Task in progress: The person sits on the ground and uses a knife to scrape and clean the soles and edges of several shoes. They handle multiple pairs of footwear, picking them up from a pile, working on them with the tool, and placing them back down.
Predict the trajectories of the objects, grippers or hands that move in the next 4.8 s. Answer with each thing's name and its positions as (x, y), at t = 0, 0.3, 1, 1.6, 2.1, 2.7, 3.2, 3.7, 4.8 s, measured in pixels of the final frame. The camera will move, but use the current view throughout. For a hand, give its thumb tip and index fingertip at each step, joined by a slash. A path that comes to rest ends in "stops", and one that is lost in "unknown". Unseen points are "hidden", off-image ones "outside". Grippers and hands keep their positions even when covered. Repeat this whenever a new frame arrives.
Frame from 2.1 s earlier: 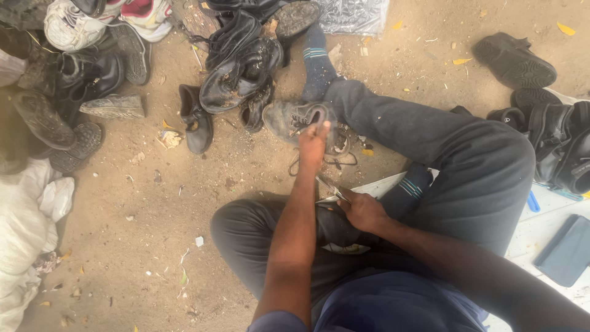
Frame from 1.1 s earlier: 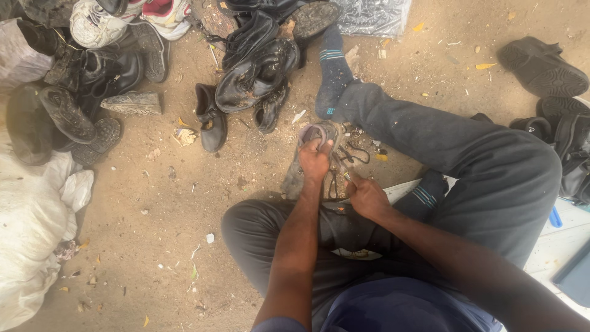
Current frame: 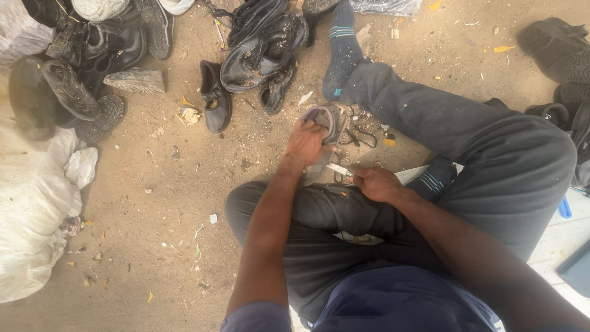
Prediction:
knife with yellow-banded handle: (338, 169) (330, 162) (322, 148) (338, 175) (333, 183) (324, 200) (311, 116) (307, 91) (379, 76)
grey-brown shoe upper with pink lining: (316, 140) (295, 136) (293, 138) (306, 133) (309, 128) (317, 127) (278, 152) (306, 139) (324, 113)
brown shoe sole: hidden hidden (300, 102) (315, 116) (320, 114) (324, 111) (307, 128) (281, 104) (330, 140)
left hand: (335, 148)/(325, 136) (311, 128)/(302, 130) (308, 122)/(297, 127) (320, 112)/(310, 115) (317, 102)/(308, 101) (303, 96)/(305, 98) (272, 136)/(267, 141) (298, 138)/(291, 137) (312, 132)/(305, 132)
right hand: (351, 177)/(349, 167) (342, 170)/(339, 164) (327, 152)/(322, 147) (347, 180)/(340, 170) (336, 191)/(340, 185) (329, 210)/(331, 203) (324, 134)/(328, 121) (317, 118)/(322, 105) (364, 107)/(374, 80)

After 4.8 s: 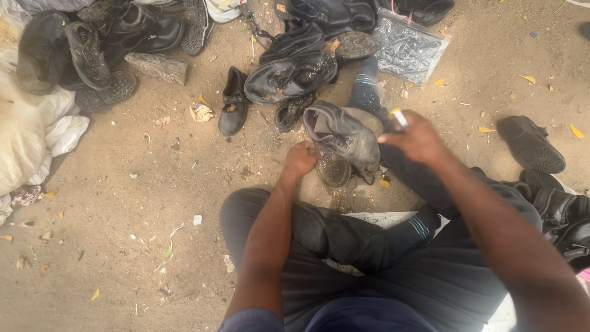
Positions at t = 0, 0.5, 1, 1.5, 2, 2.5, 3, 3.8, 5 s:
knife with yellow-banded handle: (398, 116) (401, 107) (448, 158) (338, 158) (312, 156) (334, 162) (342, 173) (352, 188) (346, 175)
grey-brown shoe upper with pink lining: (343, 136) (387, 145) hidden hidden hidden hidden hidden hidden hidden
brown shoe sole: (333, 164) (330, 148) (318, 155) (283, 177) (259, 177) (227, 176) (278, 192) hidden hidden
dark shoelace: (373, 172) (373, 172) (373, 172) (373, 172) (321, 184) (311, 179) hidden hidden hidden
black leather shoe upper: (290, 78) (290, 78) (290, 78) (290, 78) (290, 78) (290, 78) (290, 78) (287, 77) (306, 145)
left hand: (321, 152)/(313, 152) (321, 156)/(310, 159) (306, 162)/(300, 164) (269, 182)/(263, 184) (241, 184)/(235, 185) (219, 189)/(212, 190) (263, 199)/(260, 197) (329, 88)/(318, 72) (306, 166)/(303, 163)
right hand: (381, 138)/(392, 119) (389, 136)/(400, 130) (424, 169)/(429, 170) (351, 170)/(356, 164) (319, 177)/(312, 153) (329, 177)/(326, 178) (425, 125)/(429, 118) (358, 199)/(363, 196) (356, 188)/(359, 181)

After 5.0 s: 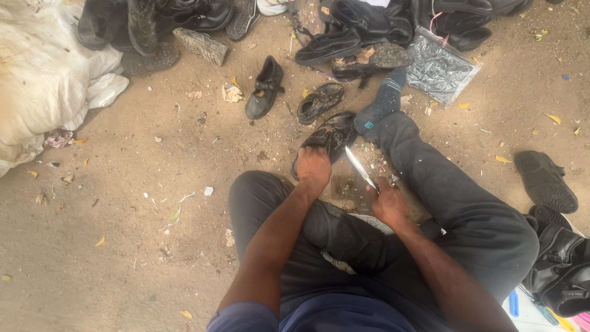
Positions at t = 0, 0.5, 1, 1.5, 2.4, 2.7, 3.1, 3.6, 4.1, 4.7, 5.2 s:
knife with yellow-banded handle: (361, 172) (341, 159) (343, 166) (350, 174) (358, 206) (381, 219) (378, 189) (377, 183) (370, 188) (354, 175) (353, 180)
black leather shoe upper: (326, 140) (329, 132) (334, 130) (337, 132) (358, 138) (367, 152) (354, 135) (352, 134) (348, 130) (349, 127) (360, 138)
left hand: (324, 158)/(321, 156) (328, 163)/(327, 160) (331, 160)/(327, 158) (334, 158)/(332, 155) (361, 167)/(361, 164) (375, 172)/(376, 171) (380, 163)/(375, 159) (373, 169)/(369, 166) (368, 158)/(369, 154) (354, 136)/(353, 132) (357, 156)/(358, 142)
right hand: (369, 185)/(373, 180) (346, 168)/(348, 159) (350, 176)/(352, 170) (352, 179)/(349, 173) (360, 216)/(361, 217) (379, 229)/(380, 224) (379, 196)/(378, 197) (379, 191)/(377, 192) (371, 197)/(373, 194) (352, 181)/(353, 181) (353, 183)/(353, 185)

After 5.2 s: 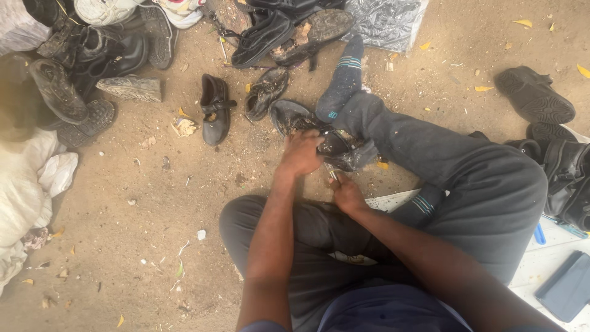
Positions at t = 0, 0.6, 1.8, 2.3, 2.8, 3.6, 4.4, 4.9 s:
knife with yellow-banded handle: (332, 173) (339, 153) (348, 161) (338, 162) (329, 207) (319, 211) (297, 133) (448, 13)
black leather shoe upper: (318, 136) (306, 157) (306, 146) (310, 151) (309, 156) (293, 152) (294, 155) (290, 153)
black sole with white stitching: hidden hidden (326, 126) (330, 140) (327, 139) (321, 139) stops
left hand: (325, 151)/(322, 135) (331, 143)/(325, 147) (318, 117)/(318, 127) (324, 140)/(322, 140) (313, 133)/(310, 133) (280, 127)/(286, 130) (282, 133)/(270, 121) (296, 138)/(286, 136)
right hand: (332, 178)/(334, 177) (339, 159)/(341, 154) (353, 171)/(357, 169) (344, 171)/(341, 169) (336, 215)/(344, 224) (320, 223)/(322, 225) (326, 137)/(323, 131) (361, 108)/(364, 109)

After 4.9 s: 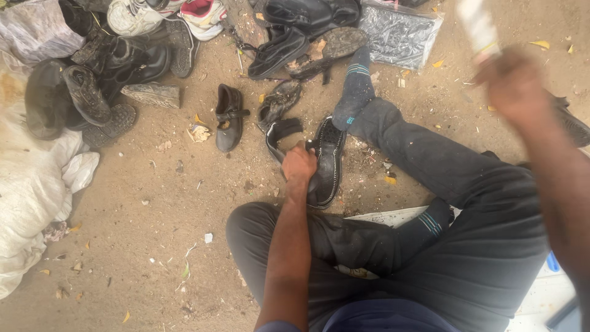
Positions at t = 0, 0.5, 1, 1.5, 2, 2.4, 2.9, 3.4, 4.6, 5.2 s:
knife with yellow-banded handle: (479, 32) (320, 139) (328, 164) (326, 189) (338, 190) (340, 178) (321, 179) (325, 188) (509, 91) (385, 164)
black leather shoe upper: (306, 164) (305, 167) (306, 172) (296, 176) (303, 187) (305, 180) (308, 192) (305, 200) hidden hidden
black sole with white stitching: (327, 163) (327, 163) (327, 163) (327, 163) (327, 163) (327, 163) (327, 163) (327, 163) (329, 167) (120, 128)
left hand: (314, 149)/(304, 147) (314, 146)/(308, 148) (313, 147)/(307, 149) (295, 148)/(292, 149) (293, 163)/(286, 162) (319, 190)/(299, 174) (305, 198)/(300, 199) (311, 218)/(308, 205) (323, 181)/(308, 181) (129, 173)/(138, 160)
right hand: (382, 124)/(385, 125) (326, 156)/(327, 151) (331, 172)/(331, 165) (331, 196)/(328, 187) (350, 201)/(346, 190) (350, 190)/(350, 177) (326, 187)/(323, 179) (346, 201)/(343, 194) (436, 130)/(438, 126) (380, 182)/(381, 180)

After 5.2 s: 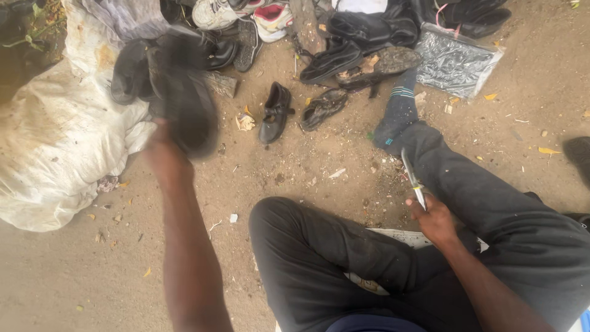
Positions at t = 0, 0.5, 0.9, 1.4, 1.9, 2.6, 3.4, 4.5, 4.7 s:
knife with yellow-banded handle: (416, 184) (393, 185) (389, 182) (384, 187) (360, 172) (364, 185) (368, 181) (358, 178) (357, 176)
small black strap shoe: (275, 113) (281, 105) (313, 157) (351, 158) (349, 158) (353, 156) (353, 152) (359, 151) (358, 154)
left hand: (181, 139)/(190, 130) (275, 105)/(271, 104) (316, 164)/(306, 163) (350, 165)/(348, 163) (348, 166)/(343, 169) (352, 167)/(347, 166) (354, 162)/(347, 163) (355, 159)/(351, 157) (355, 158)/(351, 158)
right hand: (407, 200)/(408, 200) (394, 201)/(399, 196) (389, 200)/(395, 198) (395, 201)/(398, 197) (362, 185)/(367, 178) (365, 200)/(370, 194) (369, 194)/(372, 190) (356, 190)/(354, 188) (355, 187)/(351, 185)

